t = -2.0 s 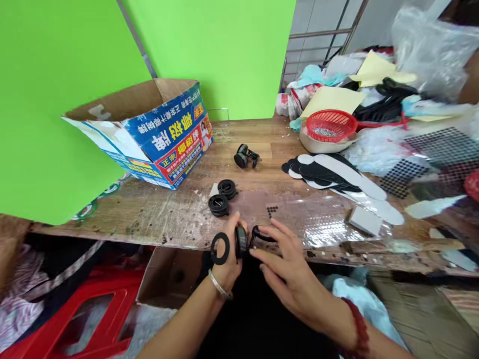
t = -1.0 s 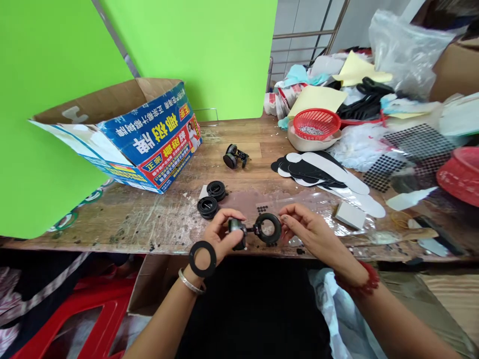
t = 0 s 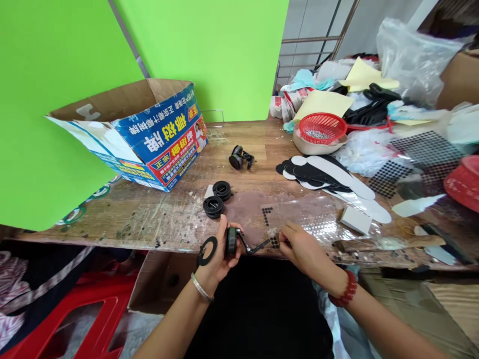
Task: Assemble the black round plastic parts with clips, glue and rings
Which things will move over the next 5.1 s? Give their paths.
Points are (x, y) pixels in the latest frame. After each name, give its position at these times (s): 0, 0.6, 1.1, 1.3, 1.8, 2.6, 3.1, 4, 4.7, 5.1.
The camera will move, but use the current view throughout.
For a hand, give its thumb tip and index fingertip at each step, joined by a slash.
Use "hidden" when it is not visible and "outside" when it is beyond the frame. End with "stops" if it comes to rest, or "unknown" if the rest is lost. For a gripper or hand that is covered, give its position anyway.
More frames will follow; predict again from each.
black round plastic holder with hinged ring: (232, 242) (244, 251) (245, 251) (246, 250) (241, 248) (232, 236) (241, 242) (233, 238) (245, 256) (236, 247)
left hand: (226, 212)/(241, 230) (243, 219)/(254, 237) (244, 219)/(254, 239) (244, 219)/(253, 240) (246, 219)/(252, 237) (221, 208)/(236, 222) (228, 220)/(242, 229) (218, 213)/(235, 223) (240, 219)/(254, 238) (220, 216)/(230, 216)
right hand: (285, 240)/(283, 245) (255, 240)/(258, 244) (256, 240)/(258, 244) (255, 236)/(255, 244) (268, 236)/(254, 236) (283, 242)/(281, 247) (261, 235)/(258, 242) (268, 239)/(254, 236) (254, 221)/(260, 252) (234, 220)/(222, 228)

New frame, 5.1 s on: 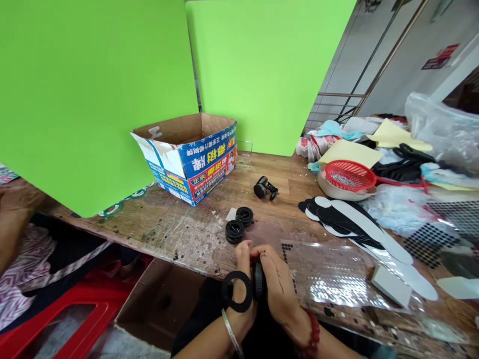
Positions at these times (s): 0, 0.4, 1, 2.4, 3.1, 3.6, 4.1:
black round plastic holder with hinged ring: (257, 280) (253, 229) (255, 232) stops
black round plastic holder with hinged ring: (263, 182) (263, 182) (269, 181) (250, 266) (262, 281) (259, 281) (257, 277)
left hand: (247, 244)/(254, 245) (250, 246)/(255, 240) (260, 254)/(264, 233) (250, 234)/(257, 248) (263, 251)/(265, 280) (260, 250)/(262, 280) (258, 250)/(259, 279)
right hand: (262, 251)/(248, 257) (259, 212)/(258, 219) (277, 191)/(277, 195) (294, 277)/(293, 282) (272, 281)/(273, 290) (288, 308)/(268, 286) (297, 281)/(294, 286)

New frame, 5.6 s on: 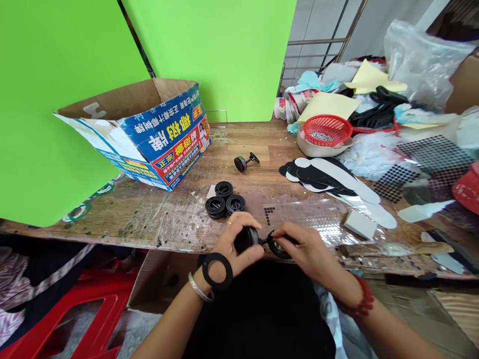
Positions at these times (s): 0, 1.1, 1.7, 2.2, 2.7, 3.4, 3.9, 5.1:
black round plastic holder with hinged ring: (248, 239) (234, 239) (243, 245) (245, 248) (236, 241) (234, 243) (229, 239) (235, 241)
clear sheet of black adhesive dots: (308, 220) (308, 220) (308, 220) (308, 220) (308, 220) (306, 219) (300, 226) (300, 226)
left hand: (265, 245)/(262, 235) (229, 218)/(242, 227) (244, 220)/(250, 232) (243, 221)/(249, 231) (233, 210)/(240, 226) (227, 215)/(235, 227) (221, 215)/(230, 224) (226, 214)/(237, 223)
right hand: (276, 238)/(274, 245) (277, 234)/(276, 239) (253, 229)/(253, 237) (271, 237)/(261, 232) (274, 239)/(273, 245) (272, 237)/(269, 243) (266, 235)/(266, 240) (259, 246)/(247, 234)

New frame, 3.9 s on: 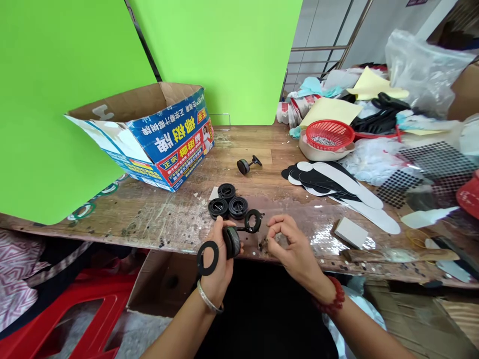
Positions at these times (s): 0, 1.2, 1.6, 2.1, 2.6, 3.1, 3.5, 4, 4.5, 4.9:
black round plastic holder with hinged ring: (231, 241) (237, 243) (233, 238) (242, 269) (241, 263) (244, 193) stops
black round plastic holder with hinged ring: (243, 167) (243, 167) (243, 167) (243, 167) (243, 167) (243, 167) (242, 166) (262, 189) (249, 250) (219, 261)
left hand: (223, 216)/(232, 226) (229, 216)/(239, 225) (230, 221)/(231, 218) (244, 227)/(256, 243) unknown
right hand: (268, 238)/(268, 243) (261, 248)/(249, 236) (268, 243)/(256, 234) (262, 220)/(258, 241) (250, 234)/(228, 247) (240, 171)/(243, 182) (238, 166)/(244, 165) (261, 194)/(265, 189) (266, 268)/(262, 258) (305, 236)/(300, 236)

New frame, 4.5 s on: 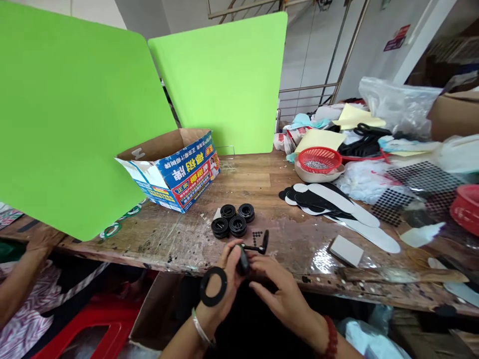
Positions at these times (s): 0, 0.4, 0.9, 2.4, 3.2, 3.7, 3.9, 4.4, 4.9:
black round plastic holder with hinged ring: (242, 260) (217, 270) (238, 280) (229, 269) (236, 272) (234, 264) (231, 262) (228, 258) (235, 266)
left hand: (239, 247)/(243, 242) (219, 249)/(227, 254) (248, 258)/(254, 257) (229, 239)/(239, 259) (237, 243)/(242, 266) (233, 236)/(243, 254) (231, 234)/(239, 250) (223, 235)/(229, 248) (230, 239)/(233, 252)
right hand: (257, 277)/(252, 267) (297, 252)/(292, 251) (358, 242)/(358, 245) (275, 250)/(272, 255) (247, 262)/(244, 267) (273, 242)/(271, 247) (273, 244)/(272, 249) (265, 246)/(264, 251) (252, 255)/(249, 260)

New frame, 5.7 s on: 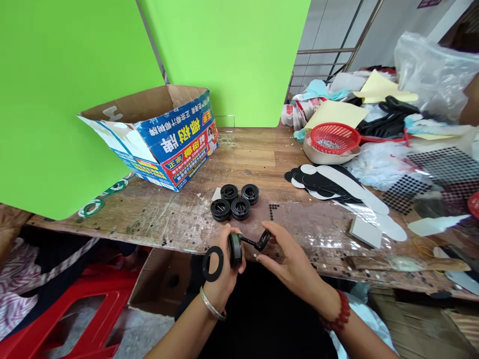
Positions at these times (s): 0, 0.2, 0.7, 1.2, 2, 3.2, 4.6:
black round plastic holder with hinged ring: (236, 250) (242, 252) (227, 255) (223, 252) (222, 246) (225, 247) (231, 250)
left hand: (231, 222)/(240, 234) (236, 226)/(247, 236) (210, 223)/(234, 251) (219, 218)/(229, 242) (208, 221)/(222, 236) (214, 220)/(225, 237) (220, 223)/(229, 237)
right hand: (264, 252)/(262, 226) (266, 256)/(262, 236) (276, 223)/(275, 226) (277, 219)/(273, 223) (257, 240)/(257, 247) (274, 213)/(272, 218) (254, 242)/(247, 242)

